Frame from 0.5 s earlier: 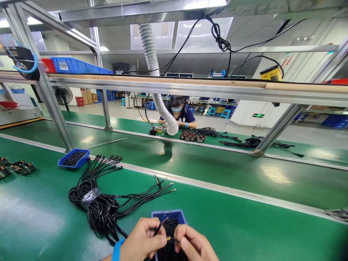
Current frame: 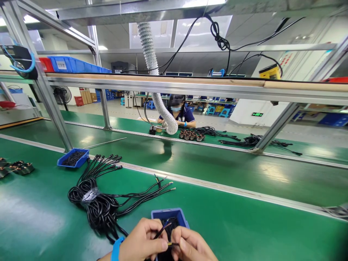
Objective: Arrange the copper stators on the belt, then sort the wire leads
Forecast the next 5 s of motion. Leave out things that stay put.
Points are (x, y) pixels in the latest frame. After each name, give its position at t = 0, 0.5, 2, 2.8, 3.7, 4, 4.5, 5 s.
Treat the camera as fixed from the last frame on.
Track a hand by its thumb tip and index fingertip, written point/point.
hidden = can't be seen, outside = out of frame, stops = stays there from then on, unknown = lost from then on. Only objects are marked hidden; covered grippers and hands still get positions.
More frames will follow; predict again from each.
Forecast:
left hand: (172, 247)/(164, 247) (172, 248)/(164, 247) (169, 246)/(159, 233) (160, 221)/(161, 229) (170, 228)/(165, 233) (170, 229)/(165, 234) (172, 234)/(164, 237) (169, 233)/(165, 237)

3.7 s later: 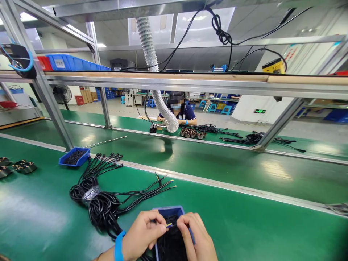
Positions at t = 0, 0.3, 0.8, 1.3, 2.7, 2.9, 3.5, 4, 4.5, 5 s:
black cables with stripped wire ends: (162, 228) (162, 227) (161, 231) (162, 232) (162, 234) (163, 234) outside outside outside hidden
black cables with stripped wire ends: (153, 192) (153, 192) (153, 192) (153, 192) (153, 192) (153, 192) (153, 192) (153, 192) (155, 192) (160, 183)
left hand: (171, 226)/(165, 231) (170, 226)/(166, 231) (172, 231)/(164, 234) (170, 231)/(166, 234) (174, 237)/(167, 238) (173, 235)/(162, 231) (169, 229)/(158, 227) (173, 248)/(161, 238) (151, 207)/(150, 204) (160, 190)/(160, 194)
right hand: (181, 223)/(177, 230) (176, 225)/(174, 234) (180, 223)/(178, 231) (176, 226)/(174, 234) (175, 233)/(171, 237) (176, 237)/(173, 233) (181, 260)/outside unknown

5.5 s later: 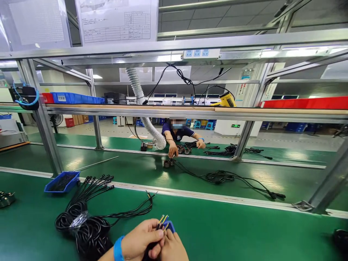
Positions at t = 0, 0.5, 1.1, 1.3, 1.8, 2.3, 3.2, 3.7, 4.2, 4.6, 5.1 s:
black cables with stripped wire ends: (158, 229) (144, 229) (143, 231) (145, 232) (145, 233) (144, 232) (145, 236) (146, 234) (143, 229) (144, 233) (143, 237)
left hand: (166, 230)/(163, 235) (157, 227)/(154, 235) (157, 233)/(153, 241) (157, 231)/(154, 240) (158, 232)/(154, 241) (155, 229)/(155, 235) (161, 238)/(154, 246) (157, 236)/(153, 236) (149, 223)/(152, 231) (151, 224)/(153, 231) (155, 231)/(153, 241)
right hand: (159, 241)/(154, 242) (160, 241)/(155, 245) (165, 233)/(163, 240) (164, 233)/(161, 238) (166, 232)/(163, 223) (164, 237)/(159, 229) (165, 233)/(161, 235) (162, 238)/(160, 244) (161, 250)/(159, 260) (159, 256)/(156, 258) (165, 234)/(161, 234)

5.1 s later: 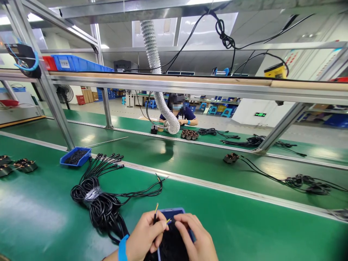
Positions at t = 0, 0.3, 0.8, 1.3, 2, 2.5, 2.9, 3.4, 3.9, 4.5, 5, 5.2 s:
black cables with stripped wire ends: (156, 223) (157, 223) (156, 224) (155, 223) (155, 224) (155, 226) (156, 229) (160, 226) (158, 223) (161, 224) (163, 228) (163, 229)
left hand: (169, 220)/(165, 227) (171, 222)/(167, 228) (172, 220)/(166, 229) (172, 222)/(166, 232) (173, 223)/(169, 228) (174, 226)/(169, 232) (176, 230)/(169, 233) (176, 232)/(164, 226) (165, 214)/(167, 217) (169, 218)/(167, 221) (173, 226)/(166, 228) (174, 228)/(168, 230)
right hand: (178, 222)/(174, 221) (183, 223)/(177, 222) (182, 225)/(177, 227) (183, 222)/(180, 229) (181, 223)/(176, 225) (180, 222)/(176, 228) (178, 225)/(174, 231) (173, 227)/(172, 233) (171, 237)/(169, 233) (169, 236)/(164, 237) (181, 225)/(177, 227) (180, 226)/(177, 230)

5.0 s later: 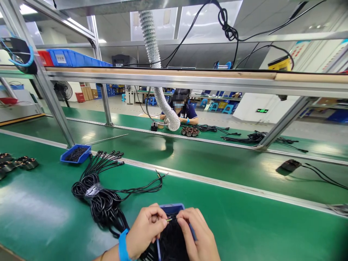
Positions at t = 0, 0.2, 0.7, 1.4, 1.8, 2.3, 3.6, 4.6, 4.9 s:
black cables with stripped wire ends: (162, 223) (162, 224) (162, 223) (163, 228) (164, 226) (165, 227) (141, 260) hidden hidden
black cables with stripped wire ends: (152, 187) (152, 187) (152, 187) (152, 187) (152, 187) (152, 187) (154, 184) (178, 216) (170, 222)
left hand: (172, 221)/(166, 223) (173, 222)/(167, 225) (172, 218)/(165, 224) (175, 227)/(167, 229) (173, 225)/(167, 226) (175, 226)/(168, 227) (163, 188)/(159, 182) (188, 218)/(181, 223) (180, 227)/(176, 228)
right hand: (181, 220)/(176, 222) (180, 221)/(176, 225) (176, 220)/(175, 225) (177, 217)/(176, 226) (174, 219)/(172, 225) (179, 220)/(175, 212) (173, 248)/(170, 245) (186, 214)/(185, 201) (191, 213)/(178, 206)

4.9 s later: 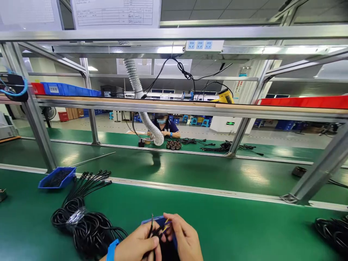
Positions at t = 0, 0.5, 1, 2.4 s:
black cables with stripped wire ends: (155, 231) (143, 224) (140, 227) (141, 231)
left hand: (164, 234)/(162, 239) (152, 223)/(152, 231) (154, 233)/(150, 236) (157, 231)/(155, 237)
right hand: (173, 218)/(162, 215) (161, 247)/(153, 244) (160, 232)/(154, 230) (159, 234)/(156, 238)

